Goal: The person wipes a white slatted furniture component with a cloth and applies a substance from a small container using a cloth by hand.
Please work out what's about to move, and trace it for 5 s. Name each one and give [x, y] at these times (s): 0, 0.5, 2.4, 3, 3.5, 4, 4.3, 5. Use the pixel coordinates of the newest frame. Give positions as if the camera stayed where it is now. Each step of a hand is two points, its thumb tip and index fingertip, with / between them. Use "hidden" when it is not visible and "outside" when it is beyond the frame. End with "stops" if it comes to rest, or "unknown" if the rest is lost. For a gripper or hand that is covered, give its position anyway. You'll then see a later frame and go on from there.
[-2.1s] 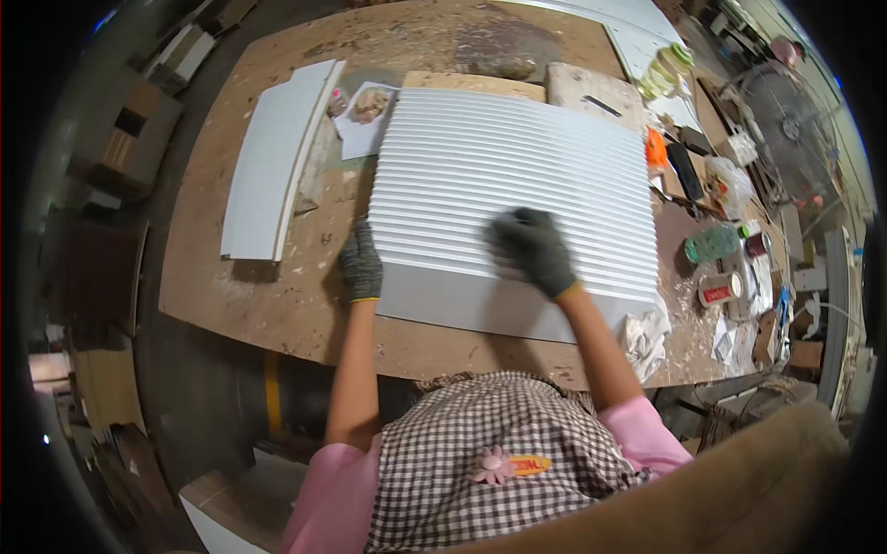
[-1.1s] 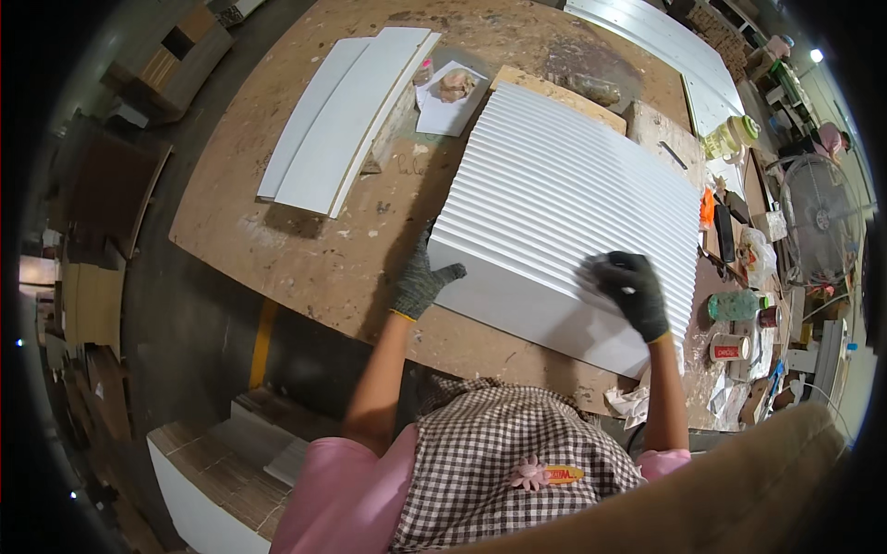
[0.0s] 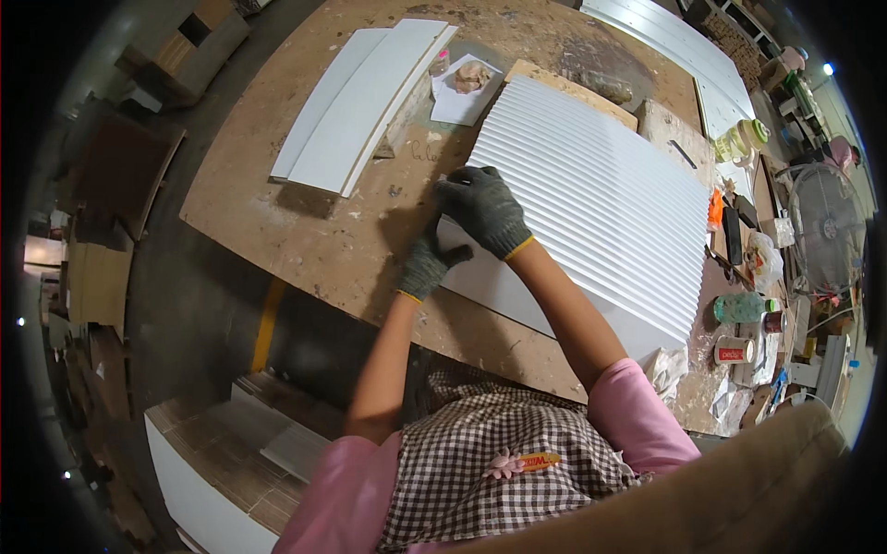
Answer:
small gray sanding pad: [443, 187] [440, 197] [693, 338] [666, 310] [665, 294] [689, 300] [706, 314] [452, 159]
left hand: [472, 249]/[441, 202] [470, 251]/[441, 206] [463, 202]/[465, 181] [464, 201]/[465, 180] [465, 204]/[465, 180] [464, 204]/[462, 180] [456, 199]/[447, 173] [431, 207]/[427, 206]
right hand: [454, 207]/[446, 193] [450, 221]/[442, 207] [687, 335]/[695, 329] [656, 318]/[672, 309] [662, 299]/[670, 290] [688, 298]/[690, 302] [705, 310]/[709, 314] [458, 176]/[453, 171]

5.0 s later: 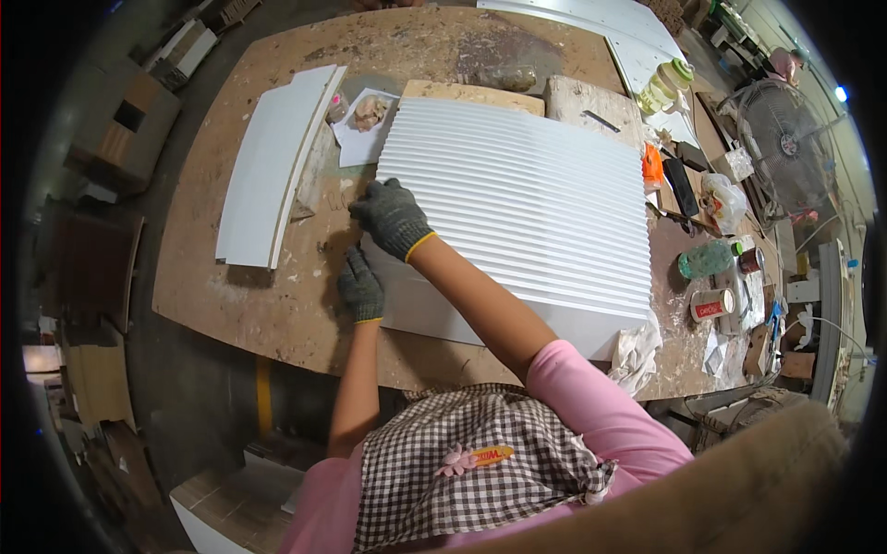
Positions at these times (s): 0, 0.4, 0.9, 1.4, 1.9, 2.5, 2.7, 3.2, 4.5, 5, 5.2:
small gray sanding pad: [360, 204] [574, 231] [358, 189] [621, 201] [378, 153] [492, 143] [457, 130] [597, 155] [643, 157] [528, 119] [643, 151]
left hand: [358, 252]/[358, 250] [364, 260]/[355, 244] [362, 270]/[353, 249] [394, 205]/[366, 182] [409, 206]/[378, 174] [408, 199]/[377, 179] [399, 201]/[369, 189] [392, 195]/[368, 194] [389, 197]/[366, 199] [382, 202]/[361, 206] [397, 192]/[381, 194]
right hand: [369, 219]/[364, 214] [571, 237]/[568, 236] [365, 205]/[365, 201] [605, 202]/[606, 200] [394, 168]/[391, 163] [500, 145]/[503, 145] [467, 138]/[469, 135] [595, 155]/[597, 156] [640, 154]/[647, 153] [519, 123]/[521, 122] [644, 146]/[644, 148]

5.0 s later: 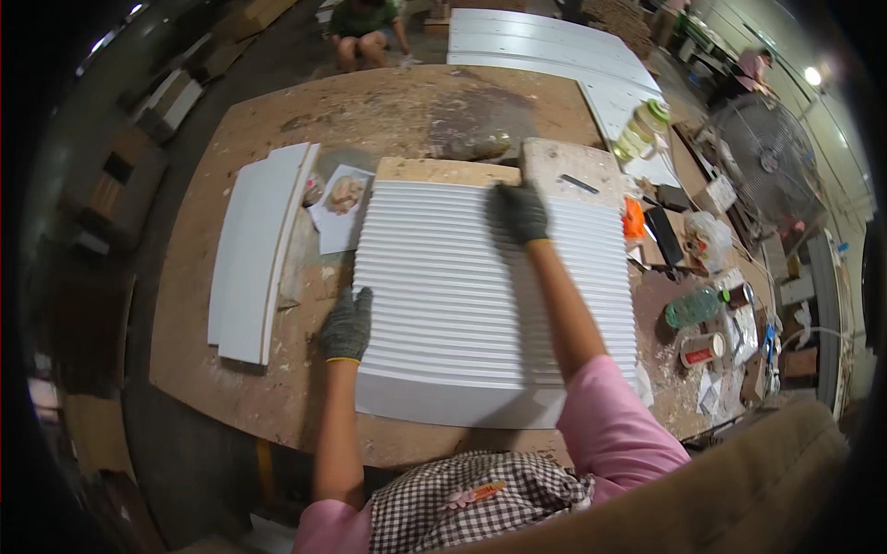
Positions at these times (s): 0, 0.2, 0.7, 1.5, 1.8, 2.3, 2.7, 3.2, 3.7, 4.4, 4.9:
white wiping cloth: [643, 388] [643, 388] hidden hidden hidden hidden hidden hidden hidden [616, 421] [668, 386]
small gray sanding pad: [499, 191] [616, 206] [373, 192] [381, 191] [452, 206] [403, 205] [368, 229] [411, 243] [474, 191] [635, 319] [635, 319]
left hand: [360, 296]/[340, 298] [373, 286]/[358, 284] [377, 289]/[359, 289] [372, 288]/[359, 290] [370, 285]/[358, 288] [368, 287]/[358, 290] [369, 284]/[360, 288] [368, 290]/[360, 289] [353, 294]/[349, 278] [361, 286]/[352, 273] [335, 301]/[328, 283]
right hand: [490, 197]/[492, 196] [618, 200]/[619, 202] [379, 202]/[381, 198] [386, 200]/[388, 196] [450, 212]/[452, 207] [403, 218]/[403, 210] [373, 239]/[377, 232] [412, 251]/[413, 250] [478, 217]/[490, 187] [646, 370]/[656, 361] [677, 375]/[689, 357]

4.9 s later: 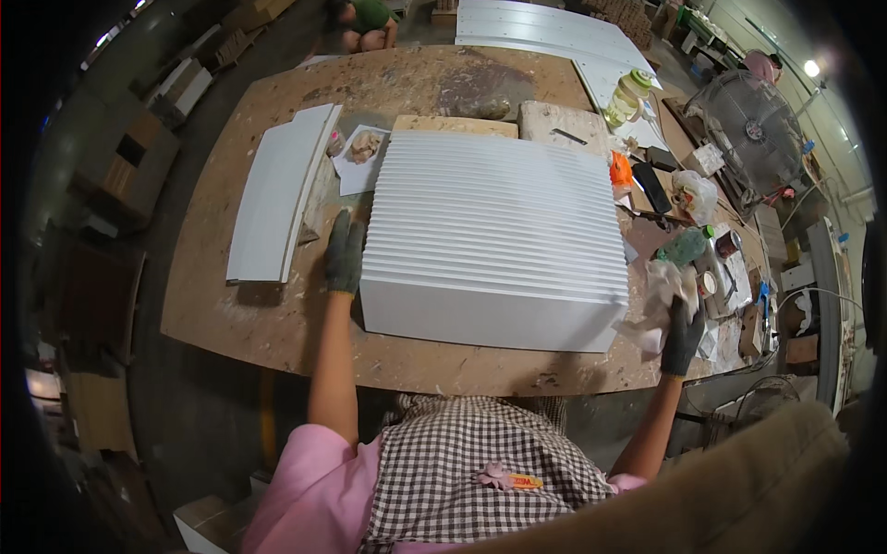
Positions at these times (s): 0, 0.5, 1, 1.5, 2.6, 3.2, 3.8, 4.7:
white wiping cloth: [663, 298] [372, 265] [567, 259] [521, 262] [363, 201] [444, 158] [606, 156] [498, 170]
left hand: [358, 226]/[351, 215] [400, 325]/[372, 301] [404, 316]/[364, 295] [396, 321]/[355, 302] [370, 280]/[347, 263] [376, 275]/[366, 257] stops
right hand: [672, 297]/[683, 284] [341, 255]/[340, 242] [578, 261]/[577, 245] [520, 277]/[523, 250] [371, 186]/[373, 185] [413, 163]/[416, 150] [625, 154]/[626, 153] [509, 184]/[504, 165]

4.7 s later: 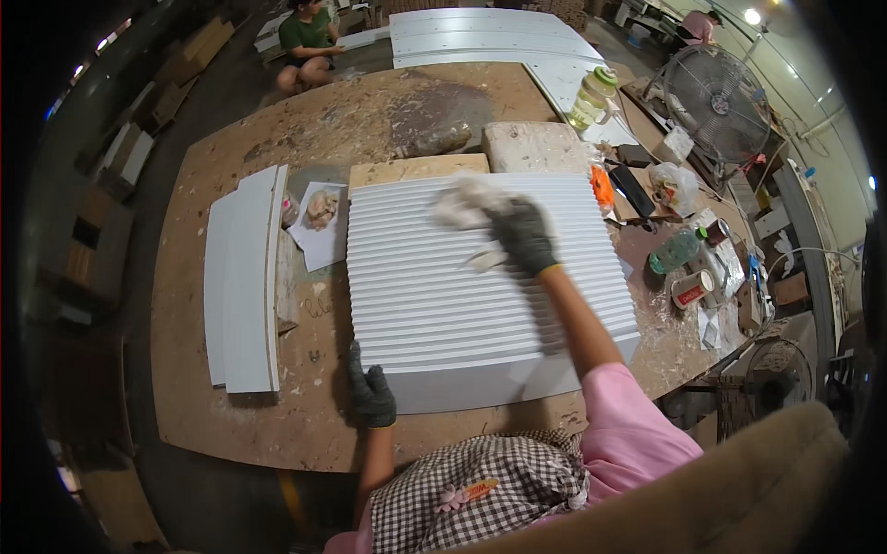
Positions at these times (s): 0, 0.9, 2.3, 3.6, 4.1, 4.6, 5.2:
white wiping cloth: [478, 215] [333, 288] [634, 253] [315, 372] [323, 380] [305, 379] [305, 379]
left hand: [374, 363]/[355, 344] [386, 358]/[363, 339] [376, 357]/[358, 336] [341, 393]/[315, 363] [315, 382]/[306, 369] [353, 356]/[358, 339] [330, 343]/[353, 326]
right hand: [494, 229]/[484, 208] [326, 258]/[313, 256] [639, 243]/[641, 239] [638, 299]/[648, 286] [641, 311]/[628, 313] [642, 309]/[627, 311] [641, 288]/[617, 295]

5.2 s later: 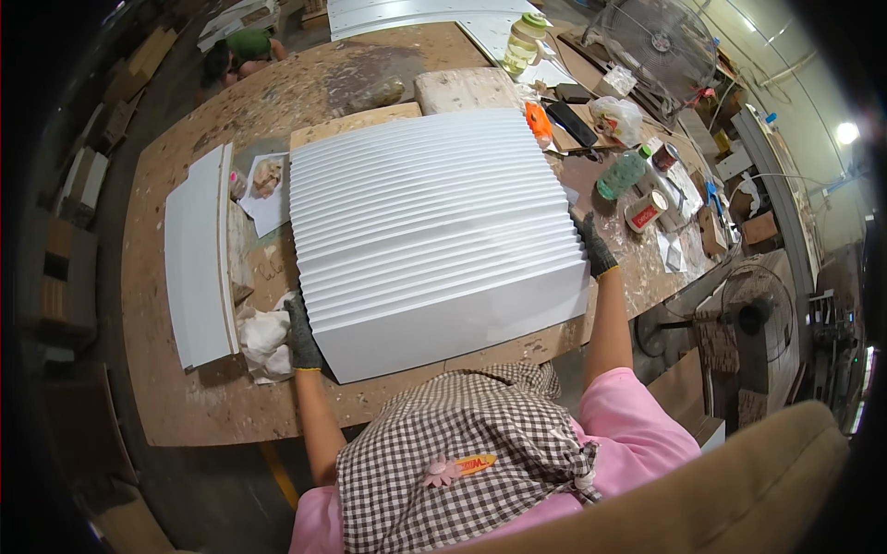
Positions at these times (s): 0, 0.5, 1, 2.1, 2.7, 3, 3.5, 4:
left hand: [287, 300]/[308, 283] [292, 289]/[303, 273] [297, 275]/[308, 266] [318, 225]/[316, 220] [297, 208]/[292, 205] [299, 221]/[294, 224] [312, 184]/[309, 182] [287, 238]/[293, 227]
right hand: [590, 213]/[568, 225] [590, 192]/[564, 199] [571, 182]/[567, 203] [548, 147]/[547, 173] [523, 126]/[523, 149] [522, 133]/[522, 156] [533, 124]/[533, 140] [591, 176]/[584, 172]

